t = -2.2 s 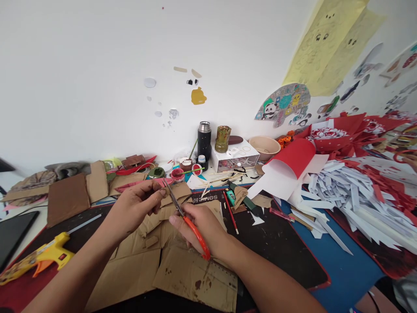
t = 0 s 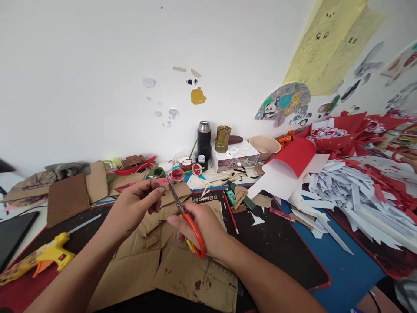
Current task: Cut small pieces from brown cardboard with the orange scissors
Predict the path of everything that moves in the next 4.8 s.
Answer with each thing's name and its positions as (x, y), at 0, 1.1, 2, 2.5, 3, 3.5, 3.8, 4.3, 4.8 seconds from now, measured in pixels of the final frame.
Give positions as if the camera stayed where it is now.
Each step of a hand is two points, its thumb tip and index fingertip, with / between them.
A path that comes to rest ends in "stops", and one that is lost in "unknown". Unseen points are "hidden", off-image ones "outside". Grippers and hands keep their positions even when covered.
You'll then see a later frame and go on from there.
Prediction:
orange and yellow scissors: (186, 217) (197, 205) (195, 206) (194, 207) (195, 205) stops
small brown cardboard piece: (164, 189) (178, 203) (178, 203) (179, 201) (179, 203) stops
left hand: (169, 189)/(162, 197) (176, 207)/(182, 196) (175, 205)/(180, 198) (179, 205)/(183, 196) (179, 206)/(186, 199) (178, 207)/(182, 202) (178, 207)/(180, 201) (177, 209)/(179, 200) (175, 210)/(180, 198)
right hand: (164, 223)/(172, 221) (179, 201)/(186, 206) (180, 201)/(184, 207) (177, 203)/(182, 208) (180, 202)/(185, 207) stops

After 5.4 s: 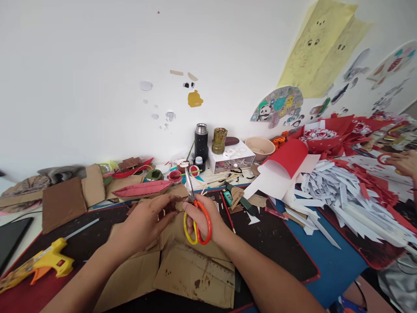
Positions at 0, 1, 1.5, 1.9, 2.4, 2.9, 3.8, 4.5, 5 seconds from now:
orange and yellow scissors: (194, 206) (185, 222) (187, 222) (189, 215) (192, 210) (190, 213) (189, 213) (190, 211) (191, 210)
small brown cardboard piece: (179, 205) (166, 216) (170, 214) (172, 213) (176, 211) (174, 215) stops
left hand: (175, 210)/(180, 202) (155, 224)/(156, 224) (150, 244)/(151, 245) (157, 239)/(152, 243) (178, 212)/(176, 208) (177, 219)/(175, 211) (177, 219)/(176, 212) (181, 221)/(177, 214) (178, 220)/(172, 214)
right hand: (178, 204)/(182, 208) (178, 224)/(181, 225) (184, 222)/(188, 224) (184, 213)/(188, 216) (175, 214)/(177, 214) (172, 216)/(178, 218) (170, 218)/(178, 218) (173, 213)/(179, 215) (174, 209)/(182, 215)

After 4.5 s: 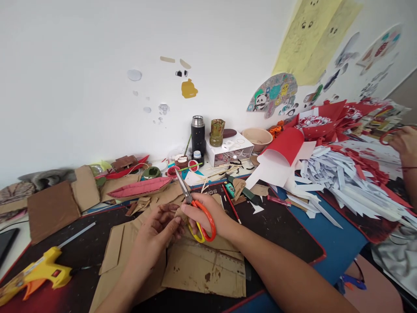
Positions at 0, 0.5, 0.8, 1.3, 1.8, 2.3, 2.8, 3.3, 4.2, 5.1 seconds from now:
orange and yellow scissors: (194, 205) (195, 204) (193, 206) (194, 205) (192, 207) (193, 206) (193, 205) (192, 206) (192, 207) (185, 220)
small brown cardboard piece: (179, 213) (179, 210) (178, 212) (179, 210) (178, 212) (179, 210) (178, 210) (177, 211) (177, 212) (163, 210)
left hand: (186, 216)/(180, 209) (182, 215)/(175, 210) (182, 215)/(176, 210) (180, 212)/(176, 212) (184, 211)/(178, 225) (184, 213)/(178, 224) (181, 213)/(176, 219) (180, 211)/(173, 222) (183, 213)/(178, 218) (161, 204)/(156, 208)
right hand: (177, 208)/(183, 210) (177, 204)/(185, 210) (176, 208)/(182, 211) (177, 208)/(182, 209) (175, 210)/(183, 212) (177, 209)/(183, 212) (176, 207)/(185, 212) (173, 212)/(183, 213) (175, 209)/(182, 214) (169, 236)/(163, 227)

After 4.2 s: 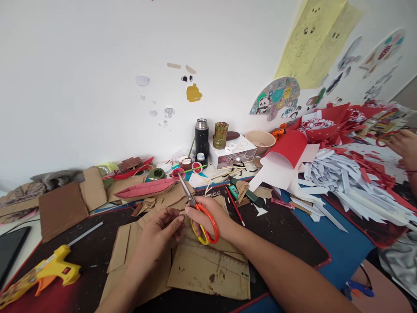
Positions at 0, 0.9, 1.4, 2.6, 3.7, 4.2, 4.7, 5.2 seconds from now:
orange and yellow scissors: (197, 208) (190, 221) (191, 224) (188, 228) (194, 217) (200, 205) stops
small brown cardboard piece: (182, 213) (169, 211) (169, 212) (170, 214) (174, 212) (182, 209) stops
left hand: (188, 214)/(183, 219) (167, 204)/(162, 209) (167, 204)/(161, 209) (171, 206)/(163, 211) (173, 207)/(168, 210) (183, 212)/(178, 209) (190, 219)/(184, 208) (185, 217)/(181, 208)
right hand: (181, 210)/(187, 215) (176, 236)/(169, 227) (171, 233)/(182, 233) (167, 238)/(186, 235) (177, 220)/(191, 226) (183, 204)/(190, 213) (182, 209)/(192, 215) (181, 207)/(192, 215)

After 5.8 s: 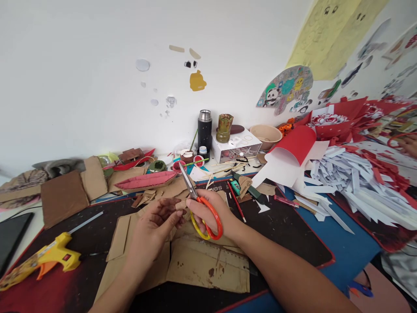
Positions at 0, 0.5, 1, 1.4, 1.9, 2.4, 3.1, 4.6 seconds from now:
small brown cardboard piece: (182, 205) (182, 205) (182, 205) (181, 205) (181, 203) (181, 203) (181, 205) (173, 206)
left hand: (186, 210)/(179, 204) (186, 210)/(178, 205) (186, 211)/(180, 200) (185, 211)/(179, 203) (184, 209)/(179, 202) (184, 209)/(177, 202) (185, 211)/(178, 204) (173, 201)/(168, 202)
right hand: (181, 203)/(191, 211) (181, 203)/(191, 210) (180, 204)/(190, 209) (180, 205)/(191, 209) (183, 198)/(190, 205) (182, 201)/(192, 208) (180, 205)/(192, 210) (175, 212)/(182, 212)

